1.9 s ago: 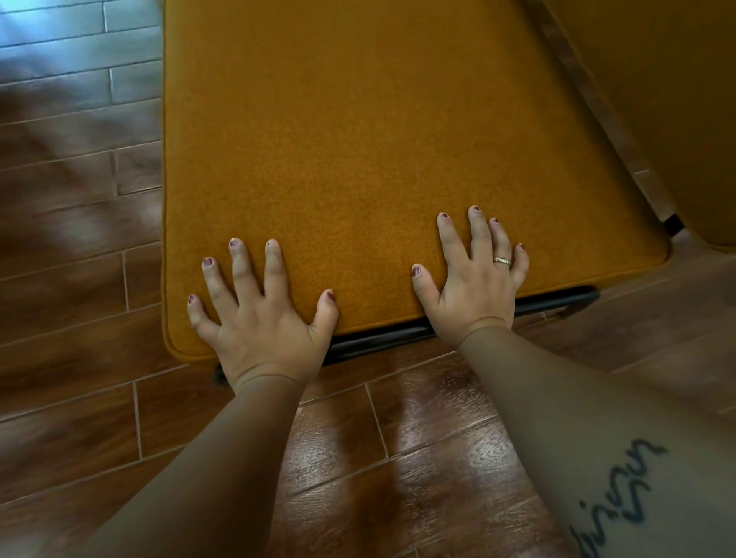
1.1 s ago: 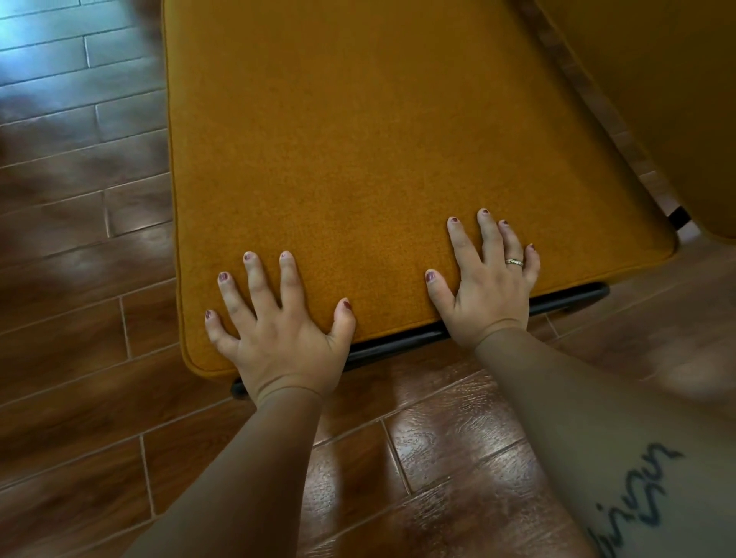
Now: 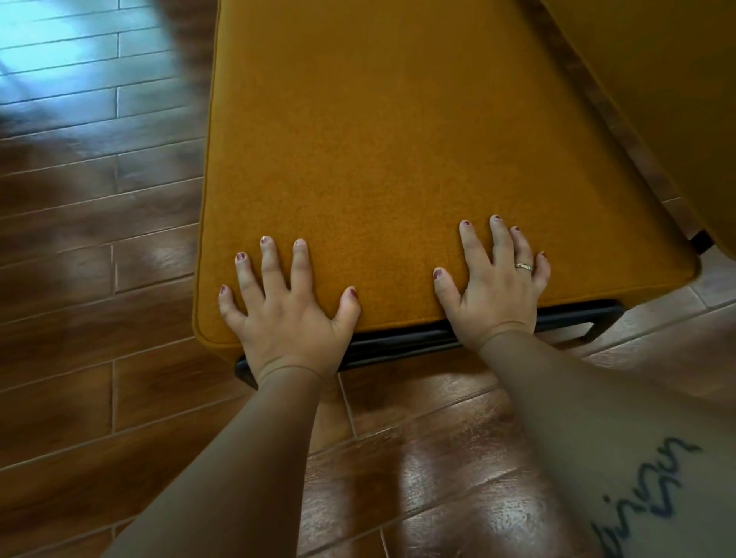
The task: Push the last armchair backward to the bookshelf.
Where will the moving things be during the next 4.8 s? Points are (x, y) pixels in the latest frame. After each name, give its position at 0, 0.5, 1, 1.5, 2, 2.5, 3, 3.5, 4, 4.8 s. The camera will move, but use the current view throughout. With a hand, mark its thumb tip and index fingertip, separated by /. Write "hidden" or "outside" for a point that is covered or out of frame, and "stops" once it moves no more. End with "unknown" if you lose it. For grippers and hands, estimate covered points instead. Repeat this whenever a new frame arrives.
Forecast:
mustard yellow armchair: (425, 121) (424, 100) (423, 93) (423, 82) (426, 45) (430, 23) (438, 4) (434, 7) (439, 8) outside
left hand: (347, 288)/(295, 247) (351, 245)/(300, 215) (352, 217)/(305, 192) (357, 196)/(312, 171) (367, 147)/(323, 127) (379, 102)/(338, 87) (388, 73)/(347, 63) (386, 78)/(349, 67) (394, 77)/(356, 62) (428, 65)/(388, 56)
right hand: (441, 264)/(467, 225) (439, 228)/(462, 197) (439, 202)/(464, 174) (438, 180)/(462, 159) (441, 138)/(462, 121) (449, 93)/(466, 77) (453, 65)/(469, 52) (451, 69)/(468, 59) (458, 65)/(473, 53) (487, 47)/(496, 36)

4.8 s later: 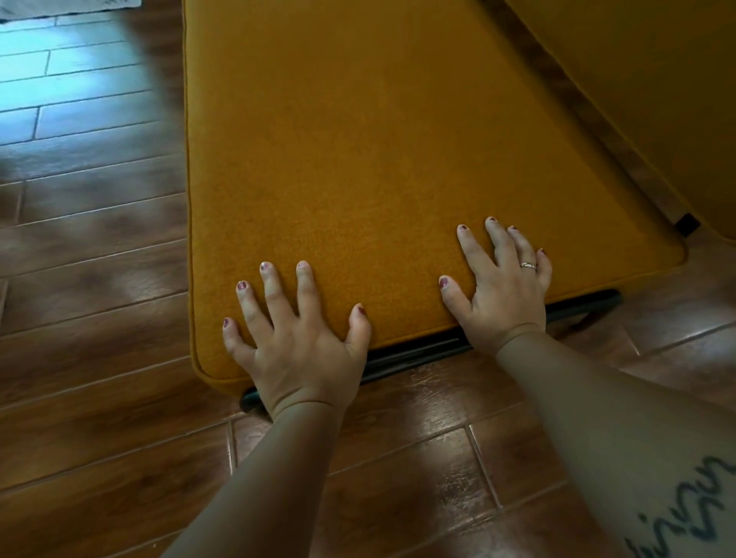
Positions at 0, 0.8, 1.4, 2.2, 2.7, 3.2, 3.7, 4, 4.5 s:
left hand: (351, 306)/(297, 275) (390, 287)/(330, 258) (414, 289)/(331, 233) (319, 202)/(260, 140) unknown
right hand: (443, 271)/(461, 229) (475, 250)/(480, 206) (474, 250)/(478, 204) (465, 247)/(475, 219) outside outside outside outside outside

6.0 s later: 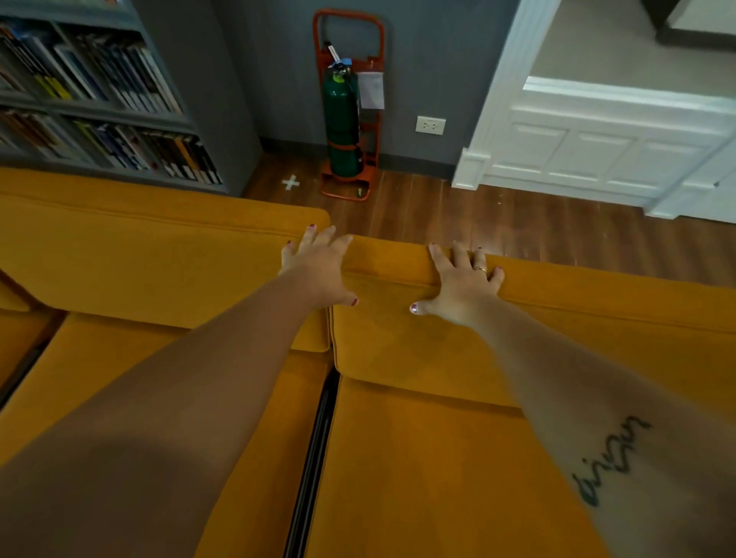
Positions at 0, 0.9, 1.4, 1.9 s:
mustard yellow armchair: (517, 483) (503, 456) (495, 454) (496, 474)
left hand: (356, 298)/(347, 227) (354, 258)/(345, 220) (352, 252)/(346, 217) (335, 308)/(319, 264)
right hand: (408, 302)/(432, 239) (407, 280)/(426, 218) (409, 276)/(430, 215) (418, 292)/(438, 228)

